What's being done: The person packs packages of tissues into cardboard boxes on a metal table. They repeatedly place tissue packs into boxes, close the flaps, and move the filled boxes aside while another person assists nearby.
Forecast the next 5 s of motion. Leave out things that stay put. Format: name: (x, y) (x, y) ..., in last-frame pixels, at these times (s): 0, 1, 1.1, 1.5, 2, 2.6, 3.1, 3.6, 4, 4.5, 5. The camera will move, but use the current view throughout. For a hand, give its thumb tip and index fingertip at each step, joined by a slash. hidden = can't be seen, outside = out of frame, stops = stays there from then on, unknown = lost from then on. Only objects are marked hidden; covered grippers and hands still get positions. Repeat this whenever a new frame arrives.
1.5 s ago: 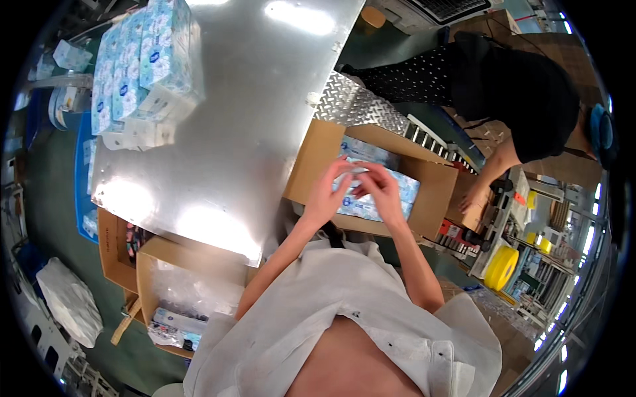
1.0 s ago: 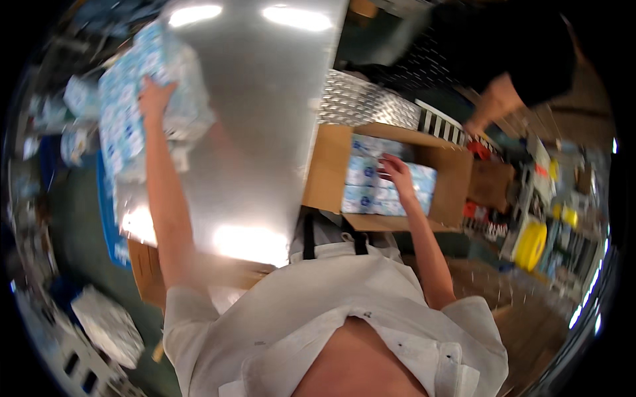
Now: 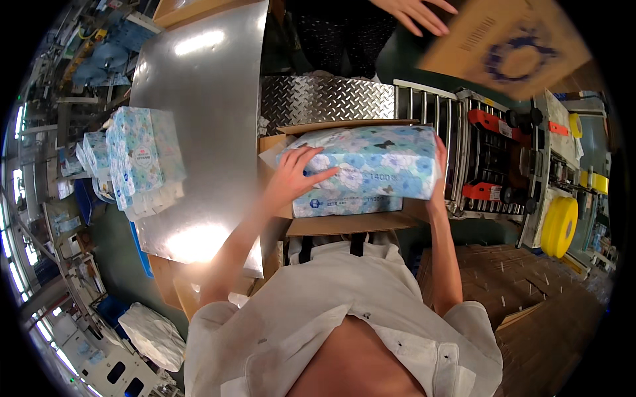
cardboard box filled with tissue packs: (348, 184) (342, 175) (348, 176) (378, 183) (390, 179) (382, 174) (384, 173) (361, 176) (403, 170) (466, 138) (473, 141)
blue floral tissue pack: (360, 164) (396, 148) (396, 148) (396, 148) (396, 148) (396, 148) hidden hidden hidden hidden hidden
left hand: (307, 181)/(334, 168) (295, 167)/(280, 149) (287, 174)/(267, 166) (333, 182)/(327, 168) (368, 173)/(346, 137) (339, 184)/(328, 168) (338, 188)/(330, 179) (298, 154)/(287, 152) (343, 155)/(333, 152) (421, 110)/(410, 105) (441, 114)/(431, 103)
right hand: (435, 150)/(430, 134) (406, 161)/(421, 139) (427, 172)/(442, 160) (411, 196)/(422, 172) (403, 212)/(410, 194) (389, 186)/(394, 177) (420, 185)/(429, 165) (413, 169)/(406, 174) (449, 154)/(443, 161) (491, 146)/(500, 137) (479, 144)/(493, 133)

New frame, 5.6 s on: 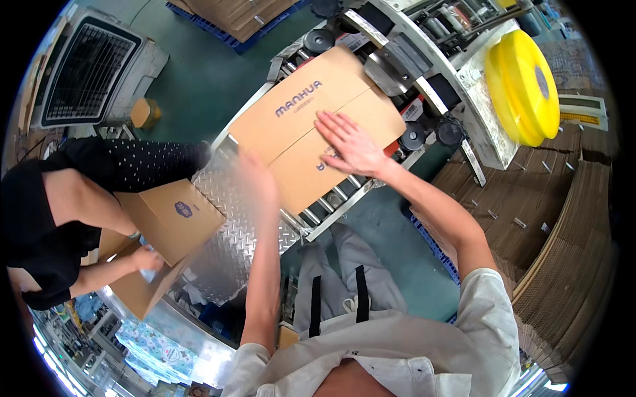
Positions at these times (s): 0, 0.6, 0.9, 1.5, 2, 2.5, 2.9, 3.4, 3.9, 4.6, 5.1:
cardboard box filled with tissue packs: (316, 129) (341, 107) (355, 91) (406, 128) hidden hidden hidden hidden hidden hidden hidden
empty folding cardboard box: hidden hidden hidden hidden hidden hidden hidden hidden (256, 376) (217, 296) (227, 323)
left hand: (254, 154)/(241, 147) (278, 129)/(266, 122) (313, 100)/(296, 96) (336, 214)/(336, 212) (291, 240)/(292, 235) (331, 251)/(328, 250) (513, 365)/(540, 368) unknown
right hand: (326, 155)/(320, 122) (349, 138)/(343, 116) (345, 155)/(342, 126) (407, 205)/(407, 189) unknown

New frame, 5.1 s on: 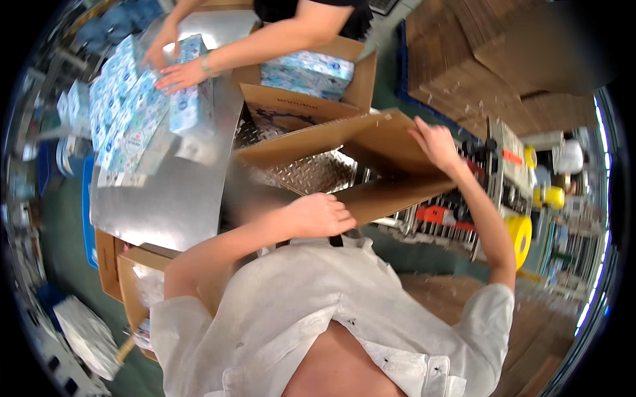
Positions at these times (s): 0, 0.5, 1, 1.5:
empty folding cardboard box: (343, 169) (339, 184) (321, 165) (324, 160)
left hand: (338, 224)/(340, 223) (280, 237)/(264, 232) (325, 195)/(327, 189) (272, 167)/(267, 142)
right hand: (411, 131)/(417, 125) (427, 160)/(434, 163) (336, 170)/(364, 155) (337, 182)/(347, 175)

